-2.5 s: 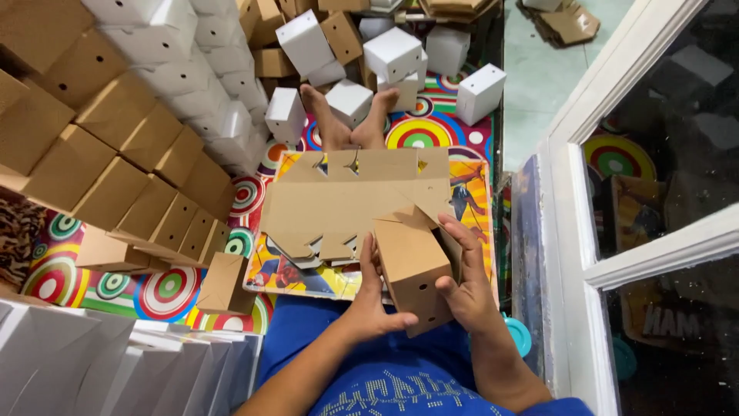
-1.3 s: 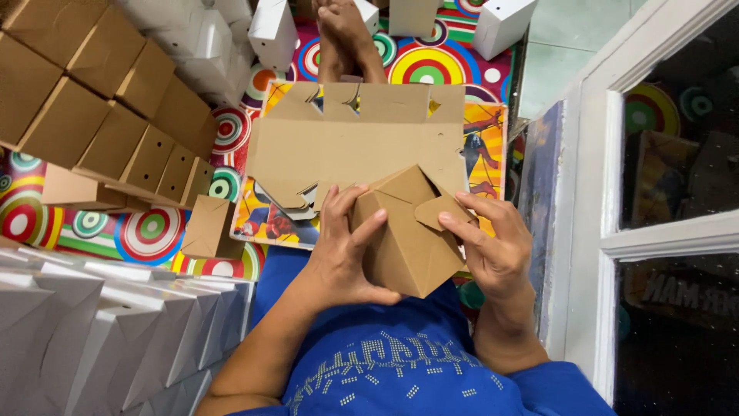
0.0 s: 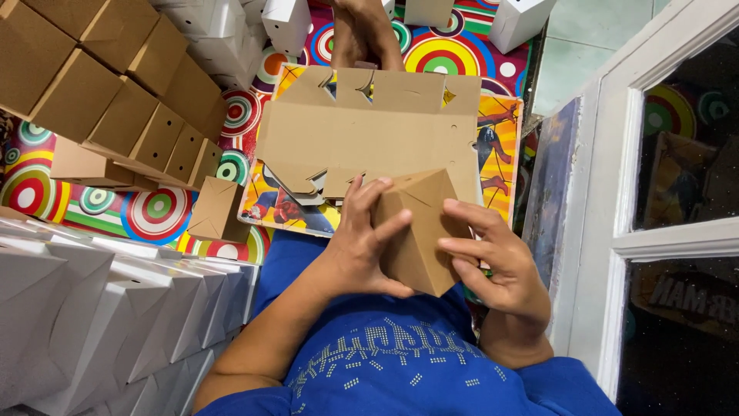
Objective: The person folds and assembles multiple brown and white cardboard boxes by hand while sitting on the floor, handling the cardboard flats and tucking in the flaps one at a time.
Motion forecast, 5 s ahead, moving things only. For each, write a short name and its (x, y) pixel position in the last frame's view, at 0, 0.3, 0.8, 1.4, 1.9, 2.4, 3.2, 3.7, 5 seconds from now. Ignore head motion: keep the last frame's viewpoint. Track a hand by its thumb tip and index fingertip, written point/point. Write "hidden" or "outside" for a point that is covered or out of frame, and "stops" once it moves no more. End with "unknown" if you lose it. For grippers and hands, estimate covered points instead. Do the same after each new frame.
brown cardboard box with holes: (420, 231) (381, 204) (391, 193) (407, 209) (405, 203) (410, 203) (431, 203) (439, 1) hidden
left hand: (417, 294)/(413, 215) (347, 198)/(385, 177) (352, 168)/(399, 181) (402, 233)/(363, 162) (393, 258)/(348, 164) (395, 250)/(341, 166) (398, 237)/(371, 171) outside (399, 204)/(402, 183)
right hand: (457, 261)/(447, 243) (451, 269)/(463, 208) (412, 241)/(426, 204) (417, 249)/(450, 175) (408, 254)/(447, 184) (395, 266)/(425, 195) (472, 198)/(490, 159) (586, 178)/(587, 153) (456, 207)/(460, 178)

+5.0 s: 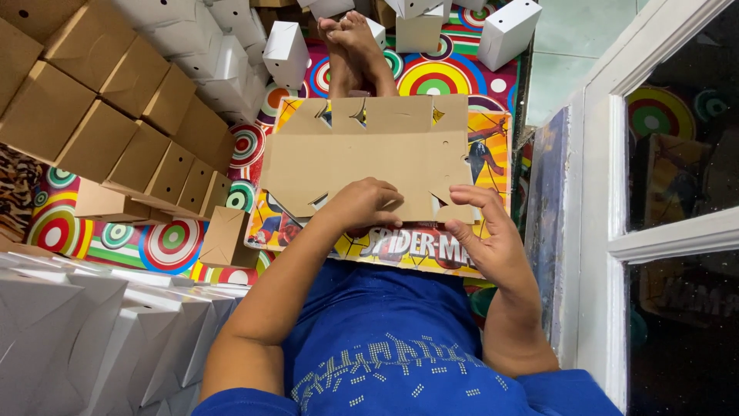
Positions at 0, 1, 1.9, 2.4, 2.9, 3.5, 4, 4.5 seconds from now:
brown cardboard box blank: (365, 159) (374, 158) (387, 169) (385, 193) (386, 199) (387, 194) (380, 185) (385, 171)
left hand: (400, 221)/(402, 201) (396, 202)/(400, 198) (389, 182)/(391, 179) (404, 197)/(404, 195) (417, 200)/(416, 197) (396, 188)/(406, 159) (361, 197)/(343, 160) (412, 211)/(408, 182)
right hand: (450, 220)/(452, 192) (442, 232)/(442, 203) (465, 209)/(482, 177) (463, 205)/(478, 186) (469, 204)/(477, 196) (439, 221)/(446, 198) (475, 216)/(491, 202) (458, 218)/(467, 209)

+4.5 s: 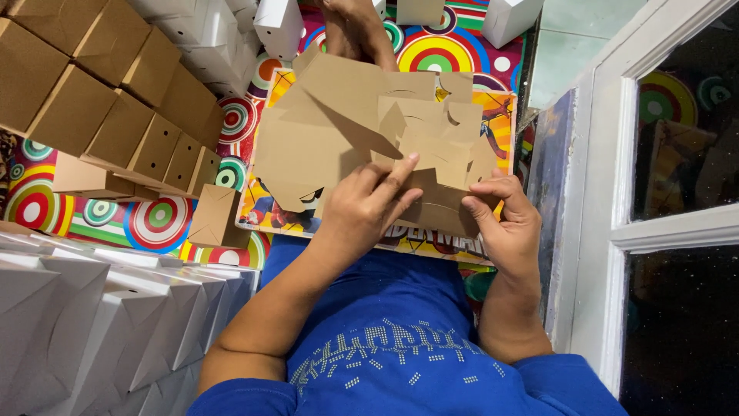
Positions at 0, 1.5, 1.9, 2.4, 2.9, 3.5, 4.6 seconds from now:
brown cardboard box blank: (398, 144) (412, 197) (420, 192) (407, 182) (413, 194) (413, 195) (435, 166)
left hand: (417, 190)/(415, 158) (334, 162)/(337, 133) (396, 228)/(394, 155) (356, 212)/(357, 156) (366, 226)/(371, 172) (384, 238)/(380, 182) (357, 196)/(352, 171)
right hand: (464, 198)/(474, 189) (435, 217)/(470, 174) (441, 259)/(454, 207) (445, 211)/(453, 174) (435, 204)/(455, 174) (410, 267)/(416, 195) (421, 227)/(469, 194)

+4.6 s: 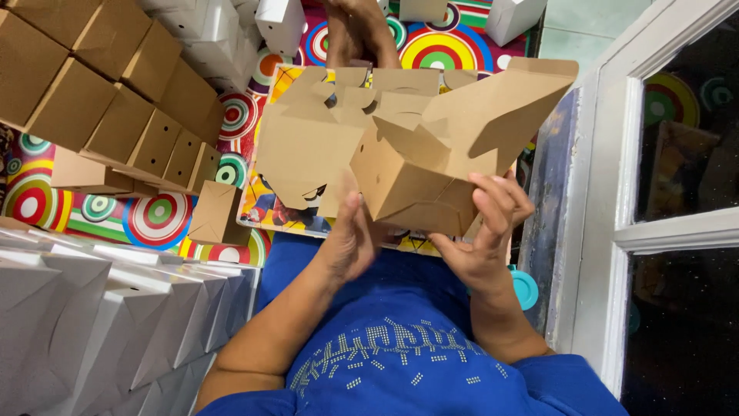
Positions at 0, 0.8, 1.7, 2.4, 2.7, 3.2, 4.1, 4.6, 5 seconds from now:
brown cardboard box blank: (439, 162) (407, 148) (389, 168) (421, 204) (423, 205) (422, 214) (418, 197) (419, 183) (418, 179)
left hand: (359, 191)/(354, 166) (346, 179)/(383, 170) (376, 200)/(373, 165) (402, 260)/(390, 188) (405, 261)/(393, 192) (407, 259)/(398, 207) (417, 268)/(365, 168) (395, 218)/(353, 160) (410, 226)/(356, 144)
right hand: (423, 223)/(473, 190) (469, 200)/(491, 173) (422, 244)/(464, 187) (473, 186)/(453, 186) (476, 192)/(450, 193) (461, 208)/(450, 196) (489, 251)/(487, 162) (413, 242)/(460, 153) (400, 244)/(452, 161)

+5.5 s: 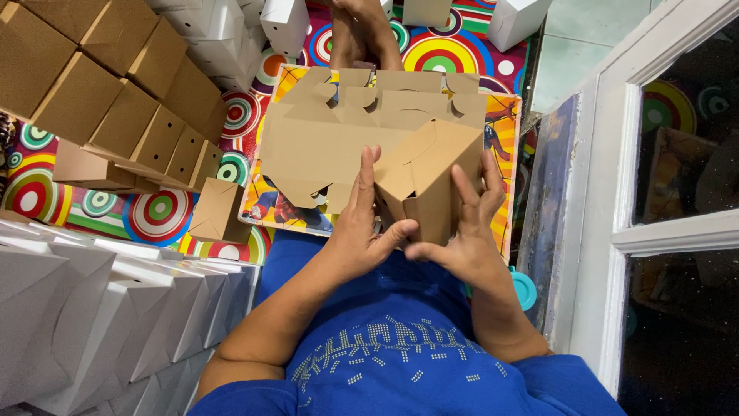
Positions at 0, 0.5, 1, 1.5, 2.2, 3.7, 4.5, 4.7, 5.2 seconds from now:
brown cardboard box blank: (427, 183) (423, 194) (437, 228) hidden hidden hidden hidden hidden hidden
brown cardboard box blank: (367, 144) (367, 144) (367, 144) (367, 144) (386, 135) (380, 197) (404, 153) (413, 150) (418, 155)
left hand: (411, 220)/(363, 146) (391, 205)/(359, 133) (416, 204)/(411, 158) (452, 117)/(440, 70) (401, 158)/(403, 158) (425, 198)/(420, 200) (424, 194)/(425, 158) (432, 196)/(439, 164) (437, 204)/(452, 176)
right hand: (400, 255)/(455, 166) (435, 213)/(486, 155) (544, 186)/(625, 149) (521, 198)/(574, 150) (525, 191)/(525, 163) (452, 218)/(456, 194) (477, 209)/(484, 198) (475, 208)/(480, 198) (472, 211)/(472, 202)

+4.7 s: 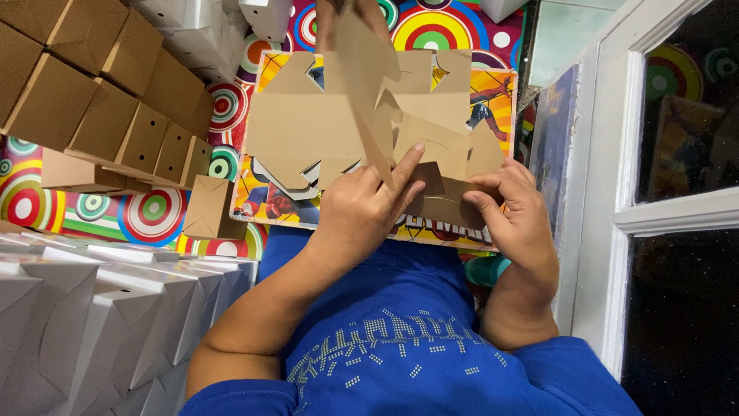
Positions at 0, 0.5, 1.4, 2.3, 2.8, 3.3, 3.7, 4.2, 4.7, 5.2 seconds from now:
brown cardboard box blank: (398, 133) (405, 137) (420, 143) (389, 183) (394, 192) (398, 196) (402, 201) (400, 205) (397, 210) (400, 194)
left hand: (417, 182)/(422, 148) (424, 190)/(437, 160) (414, 221)/(396, 183) (391, 213)/(384, 185) (372, 213)/(379, 190) (379, 220)/(388, 198) (384, 226)/(398, 208) (389, 218)/(394, 229) (394, 216)/(395, 227) (369, 212)/(357, 202)
right hand: (466, 191)/(471, 180) (462, 195)/(463, 185) (526, 214)/(540, 143) (390, 257)/(391, 220) (435, 206)/(435, 172) (418, 208)/(426, 188) (420, 203)/(423, 198) (420, 202)/(425, 202) (401, 235)/(403, 210) (405, 256)/(407, 190)

